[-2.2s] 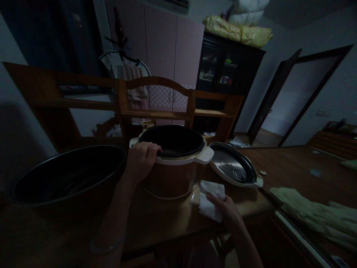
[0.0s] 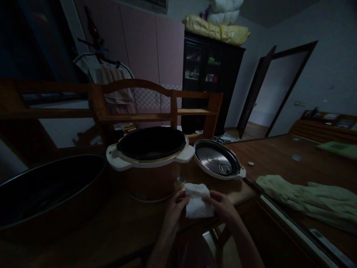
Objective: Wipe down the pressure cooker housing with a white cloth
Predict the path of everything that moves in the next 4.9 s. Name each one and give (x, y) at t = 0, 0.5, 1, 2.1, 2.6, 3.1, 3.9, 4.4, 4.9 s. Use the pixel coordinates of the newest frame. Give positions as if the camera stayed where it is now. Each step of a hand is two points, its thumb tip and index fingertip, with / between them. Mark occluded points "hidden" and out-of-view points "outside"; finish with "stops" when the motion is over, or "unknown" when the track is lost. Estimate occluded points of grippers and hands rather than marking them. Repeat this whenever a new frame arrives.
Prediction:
white cloth: (198, 201) (200, 200) (199, 205) (197, 210) (198, 214) (196, 215) (204, 207) (207, 206) (218, 187)
right hand: (204, 198)/(201, 195) (208, 196)/(207, 195) (210, 198)/(204, 198) (205, 212)/(199, 211) (205, 212)/(199, 214) (204, 211)/(201, 216) (213, 203)/(208, 210) (215, 201)/(208, 203) (225, 193)/(221, 187)

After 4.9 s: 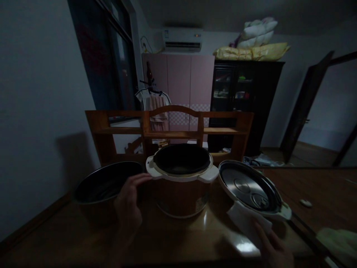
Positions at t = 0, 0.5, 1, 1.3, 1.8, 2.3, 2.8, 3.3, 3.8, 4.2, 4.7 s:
white cloth: (248, 221) (226, 190) (199, 193) (187, 190) (171, 196) (198, 191) (194, 191) (191, 195) (190, 189) (192, 196) (192, 194)
left hand: (136, 189)/(153, 182) (147, 167)/(166, 166) (150, 166)/(165, 168) stops
right hand: (256, 232)/(252, 222) (226, 197)/(231, 191) (191, 206)/(200, 191) (174, 207)/(183, 190) (165, 216)/(165, 196) (181, 204)/(200, 189) (176, 206)/(193, 190) (174, 212)/(189, 193) (175, 206)/(187, 187) (178, 214)/(189, 194) (178, 209)/(187, 191)

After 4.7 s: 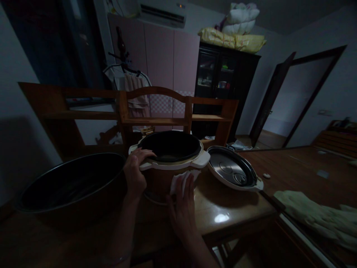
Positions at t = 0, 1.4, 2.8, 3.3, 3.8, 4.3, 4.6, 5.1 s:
white cloth: (184, 181) (181, 180) (184, 181) (178, 183) (187, 182) (189, 184) (183, 178) (162, 181)
left hand: (134, 158)/(155, 157) (134, 158)/(155, 158) (158, 161)/(156, 158) (143, 156)/(155, 157) stops
right hand: (170, 197)/(180, 178) (171, 198)/(181, 176) (172, 198)/(183, 178) (167, 202)/(175, 181) (176, 198)/(188, 178) (177, 197)/(195, 180) (167, 197)/(183, 178) (159, 201)/(153, 183)

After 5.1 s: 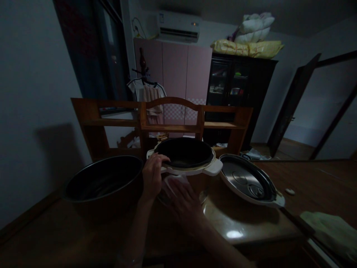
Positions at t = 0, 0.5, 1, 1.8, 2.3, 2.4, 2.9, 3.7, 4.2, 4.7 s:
white cloth: (175, 185) (164, 199) (175, 208) (173, 197) (158, 200) (157, 201) (160, 200) (168, 204) (179, 187) (194, 189)
right hand: (172, 205)/(167, 187) (172, 218)/(165, 206) (186, 224)/(177, 217) (182, 213)/(172, 203) (165, 214)/(159, 204) (164, 214)/(159, 204) (167, 217)/(161, 207) (179, 223)/(170, 213) (184, 204)/(175, 193) (194, 207)/(192, 188)

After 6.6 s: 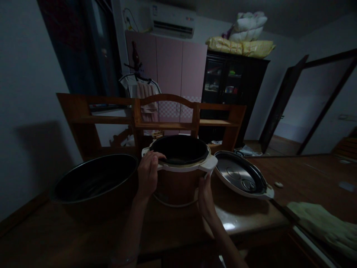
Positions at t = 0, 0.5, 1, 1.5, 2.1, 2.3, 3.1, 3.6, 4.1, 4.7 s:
white cloth: (209, 174) (211, 175) (207, 181) (204, 187) (210, 175) (210, 175) (209, 175) (201, 181) (210, 174) (181, 182)

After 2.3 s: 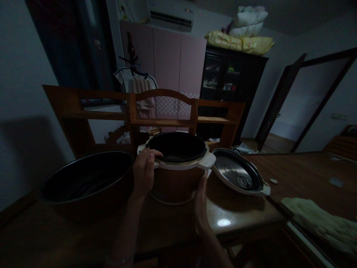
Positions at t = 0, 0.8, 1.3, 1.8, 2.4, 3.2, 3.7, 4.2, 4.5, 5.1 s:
white cloth: (208, 173) (207, 174) (198, 180) (208, 172) (178, 181) (188, 179) (187, 186) (188, 184) (189, 179) (188, 182)
right hand: (202, 180)/(208, 171) (202, 179)/(209, 170) (186, 191)/(203, 178) (208, 173)/(209, 165) (161, 203)/(176, 179) (172, 197)/(187, 177) (172, 205)/(186, 183) (171, 204)/(186, 183) (174, 198)/(188, 179) unknown

